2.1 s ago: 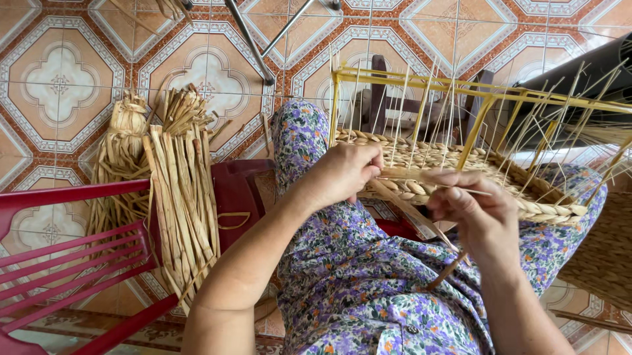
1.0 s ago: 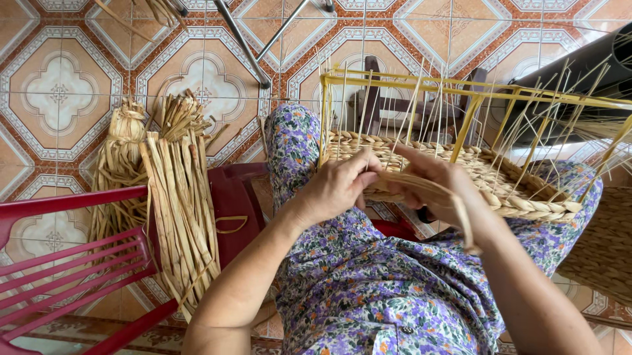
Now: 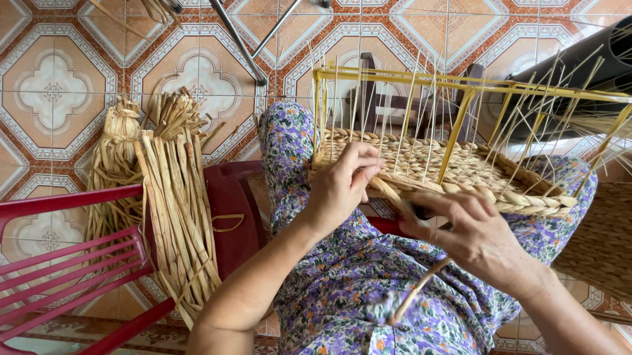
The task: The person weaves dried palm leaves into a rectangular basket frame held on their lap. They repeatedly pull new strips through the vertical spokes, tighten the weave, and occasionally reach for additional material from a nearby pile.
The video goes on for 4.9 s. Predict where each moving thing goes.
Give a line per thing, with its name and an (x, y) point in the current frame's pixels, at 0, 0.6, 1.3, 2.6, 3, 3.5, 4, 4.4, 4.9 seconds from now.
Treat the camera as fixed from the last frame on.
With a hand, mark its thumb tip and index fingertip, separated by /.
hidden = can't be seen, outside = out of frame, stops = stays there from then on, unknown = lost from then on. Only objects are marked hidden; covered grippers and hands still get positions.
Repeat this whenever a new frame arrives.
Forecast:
woven rectangular basket with yellow frame: (454, 151) (459, 154) (453, 155) (457, 154) (432, 146) (424, 145) (427, 141) (441, 148) (467, 153)
long pale dried leaf strip: hidden hidden hidden hidden hidden (160, 225) (154, 213) (158, 207) (351, 219)
thin tan dried leaf strip: (434, 242) (388, 146) (517, 227) (451, 252) (447, 246) stops
short brownish dried leaf strip: (420, 185) (429, 227) (418, 235) (458, 193) hidden hidden hidden hidden hidden
left hand: (379, 165)/(375, 155) (384, 173)/(382, 168) (396, 166)/(399, 165) (415, 176)/(415, 172) (335, 159)/(338, 145) (177, 212)/(172, 215) (165, 218)/(163, 213) (162, 210)/(154, 210) (357, 225)/(353, 225)
right hand: (438, 238)/(411, 224) (413, 166)/(412, 167) (460, 213)/(477, 210) (461, 196)/(471, 190) (509, 198)/(512, 185) (524, 183)/(522, 183) (529, 184)/(526, 183) (539, 203)/(537, 199) (494, 229)/(488, 190)

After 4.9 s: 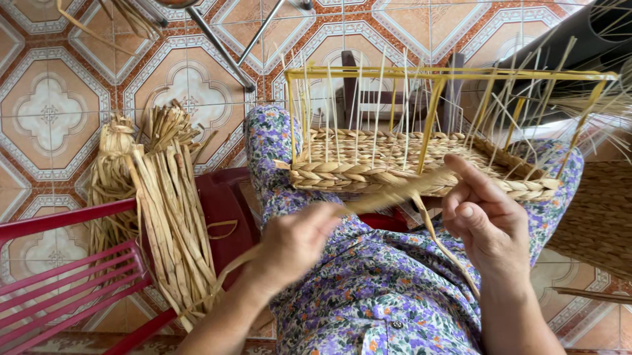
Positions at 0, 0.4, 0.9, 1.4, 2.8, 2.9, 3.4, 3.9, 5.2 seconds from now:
long pale dried leaf strip: (331, 214) (522, 222) (514, 269) (510, 236) (545, 271) (586, 331) (448, 261) (454, 269) (416, 48)
thin tan dried leaf strip: (436, 240) (436, 240) (436, 240) (436, 240) (471, 119) (473, 157) (521, 150) (531, 159) (531, 159)
left hand: (337, 220)/(333, 219) (384, 218)/(386, 201) (380, 170)/(378, 162) (375, 188)/(372, 184) (388, 176)/(375, 157) (382, 174)/(384, 168) (400, 170)/(400, 170) (389, 169)/(385, 151) (395, 164)/(393, 151)
right hand: (465, 211)/(458, 173) (539, 211)/(540, 208) (504, 213)/(515, 201) (397, 182)/(398, 170) (407, 180)/(421, 175) (390, 176)/(399, 141) (448, 190)/(455, 167) (424, 225)/(440, 204) (418, 145)/(428, 134)

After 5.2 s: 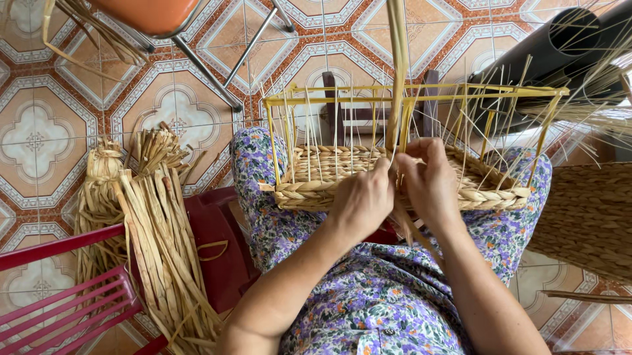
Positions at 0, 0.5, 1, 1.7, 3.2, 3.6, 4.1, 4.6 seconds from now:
woven rectangular basket with yellow frame: (405, 156) (408, 153) (406, 151) (395, 147) (372, 156) (366, 152) (364, 153) (398, 153)
long pale dried leaf strip: (398, 64) (369, 90) (382, 122) (440, 150) (573, 258) stops
thin tan dried leaf strip: (420, 239) (437, 226) stops
dark metal scissors: hidden hidden hidden hidden outside outside outside (555, 245)
left hand: (383, 174)/(381, 162) (388, 173)/(390, 169) (386, 170)/(391, 166) (263, 179)/(275, 163) (251, 173)/(254, 173) (249, 170)/(250, 170) (245, 171)/(243, 171) (253, 174)/(251, 167)
right hand: (403, 155)/(413, 145) (441, 138)/(436, 133) (472, 178)/(463, 173) (489, 219)/(484, 210) outside outside outside (515, 258)/(545, 218)

